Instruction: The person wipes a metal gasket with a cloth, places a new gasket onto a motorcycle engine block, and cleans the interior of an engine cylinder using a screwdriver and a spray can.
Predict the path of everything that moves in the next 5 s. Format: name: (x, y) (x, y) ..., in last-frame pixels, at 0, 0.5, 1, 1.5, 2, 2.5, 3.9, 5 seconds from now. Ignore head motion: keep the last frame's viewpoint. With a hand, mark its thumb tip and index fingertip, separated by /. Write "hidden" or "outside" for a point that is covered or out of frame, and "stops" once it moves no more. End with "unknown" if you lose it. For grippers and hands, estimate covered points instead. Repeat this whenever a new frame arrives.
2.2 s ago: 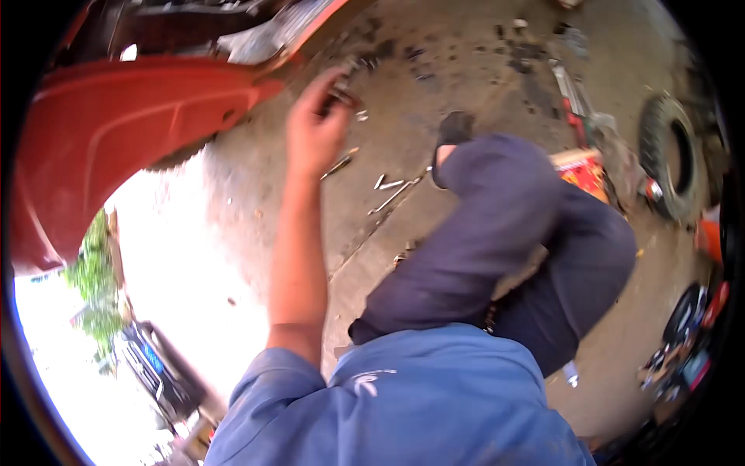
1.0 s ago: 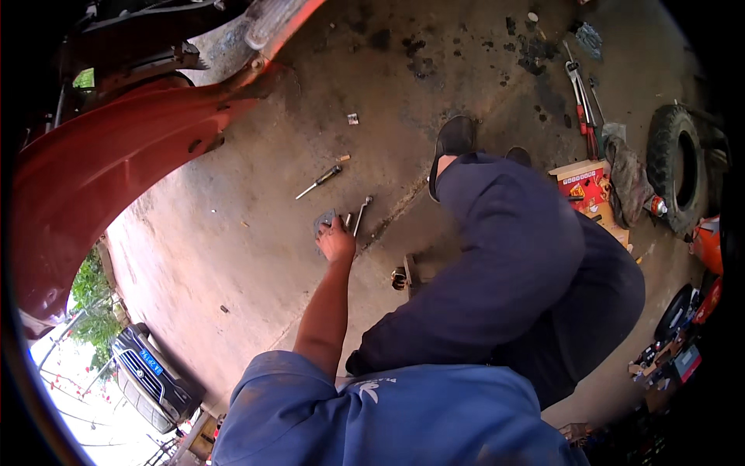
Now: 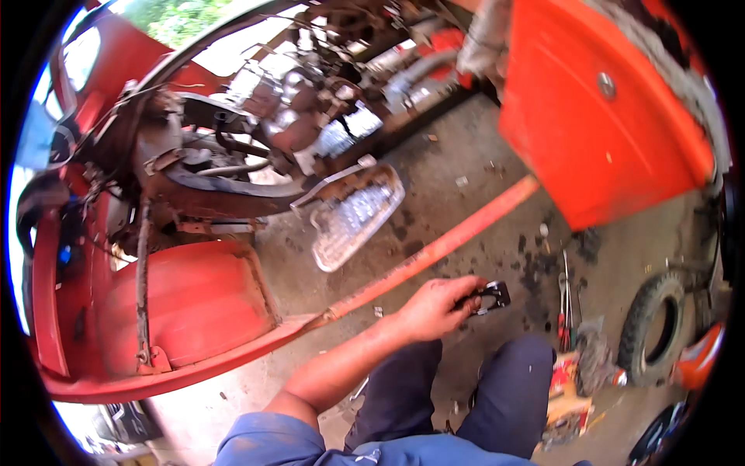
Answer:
dark metal cylinder head gasket: (485, 297) (386, 290) (351, 214) (356, 172) (344, 182) (332, 199) (333, 135) (342, 131)
left hand: (475, 305)/(484, 286) (346, 277)/(362, 273) (308, 221)/(317, 207) (316, 174)/(324, 164) (299, 194)/(303, 186) (278, 215)/(289, 208) (303, 157)/(314, 150) (323, 157)/(332, 164)
right hand: (535, 342)/(537, 334) (550, 321)/(553, 310) (534, 346)/(538, 336) (543, 335)/(548, 324) (575, 331)/(577, 318) (389, 174)/(379, 189) (379, 111)/(364, 131) (375, 128)/(374, 136)

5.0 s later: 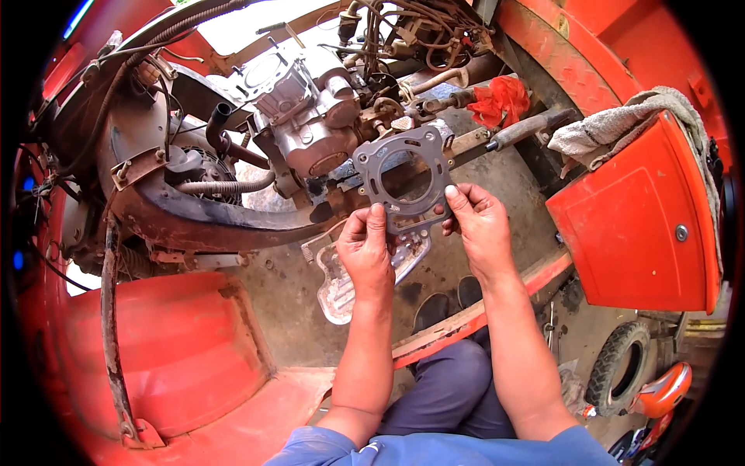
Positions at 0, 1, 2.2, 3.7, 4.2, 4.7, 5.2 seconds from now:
dark metal cylinder head gasket: (405, 178) (405, 177) (405, 177) (383, 168) (255, 87) (259, 75) (267, 74)
left hand: (374, 207)/(382, 216) (375, 210)/(383, 212) (374, 211)/(380, 214) (353, 201)/(360, 203) (227, 104)/(237, 105) (226, 93)/(233, 94) (237, 84)/(241, 85)
right hand: (450, 187)/(441, 194) (451, 188)/(442, 195) (449, 191)/(440, 196) (529, 162)/(516, 169) (451, 182)/(443, 191) (440, 191)/(436, 199) (437, 196)/(433, 203)

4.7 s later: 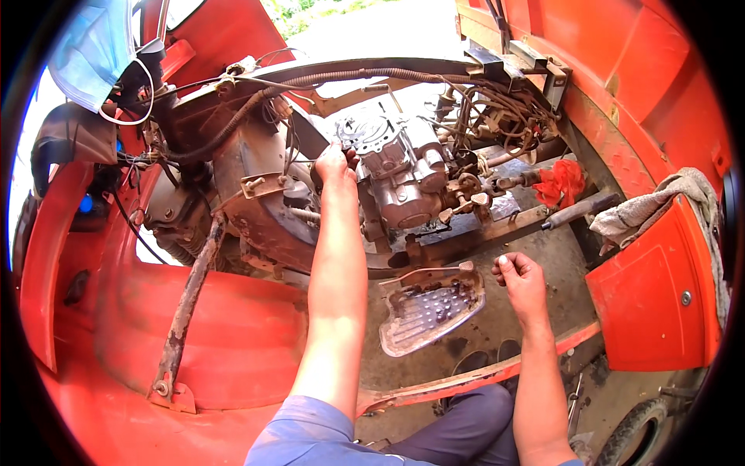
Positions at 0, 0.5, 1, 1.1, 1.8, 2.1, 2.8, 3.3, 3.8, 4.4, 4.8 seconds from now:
left hand: (334, 139)/(340, 141) (345, 134)/(348, 135) (345, 134)/(348, 136) (347, 135)/(349, 137) (357, 150)/(354, 143) (353, 149)/(349, 142) (392, 149)/(396, 129) (386, 152)/(397, 128) (395, 154)/(390, 129) (385, 135)/(386, 113) (380, 135)/(390, 113)

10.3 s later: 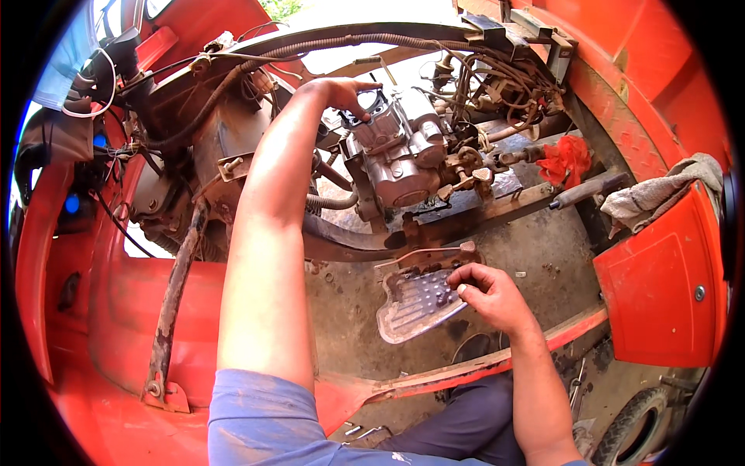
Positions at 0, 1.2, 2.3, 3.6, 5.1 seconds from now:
dark metal cylinder head gasket: (364, 106) (367, 109) (361, 103) (366, 104) (352, 97)
left hand: (363, 121)/(381, 85) (365, 118)/(380, 82) (337, 120)/(325, 104) (372, 119)/(358, 109) (320, 92)/(319, 88)
right hand: (461, 290)/(451, 282) (454, 288)/(446, 280) (459, 286)/(449, 277) (449, 295)/(443, 284) (438, 314)/(439, 299)

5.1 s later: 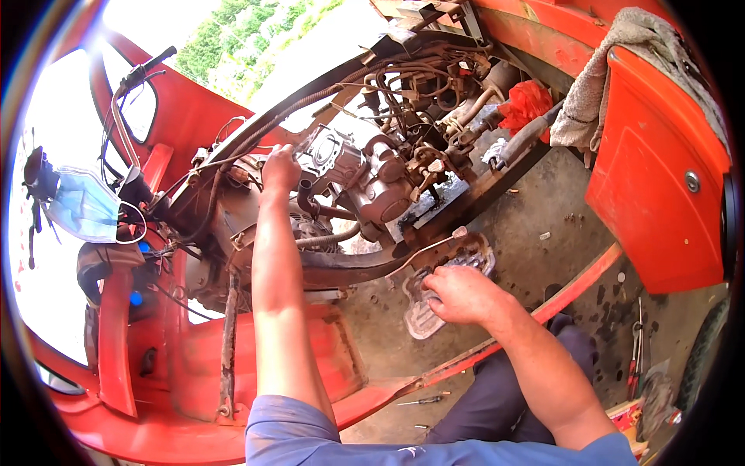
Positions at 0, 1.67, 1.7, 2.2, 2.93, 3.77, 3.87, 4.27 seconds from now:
dark metal cylinder head gasket: (318, 149) (305, 154) (305, 154) (300, 152) (317, 146) (323, 148) stops
left hand: (291, 157)/(291, 153) (293, 168)/(290, 163) (292, 168)/(289, 164) (293, 167)/(289, 163) (302, 156)/(304, 153) (306, 162)/(311, 156) (307, 163)/(311, 157) (311, 163)/(316, 160)

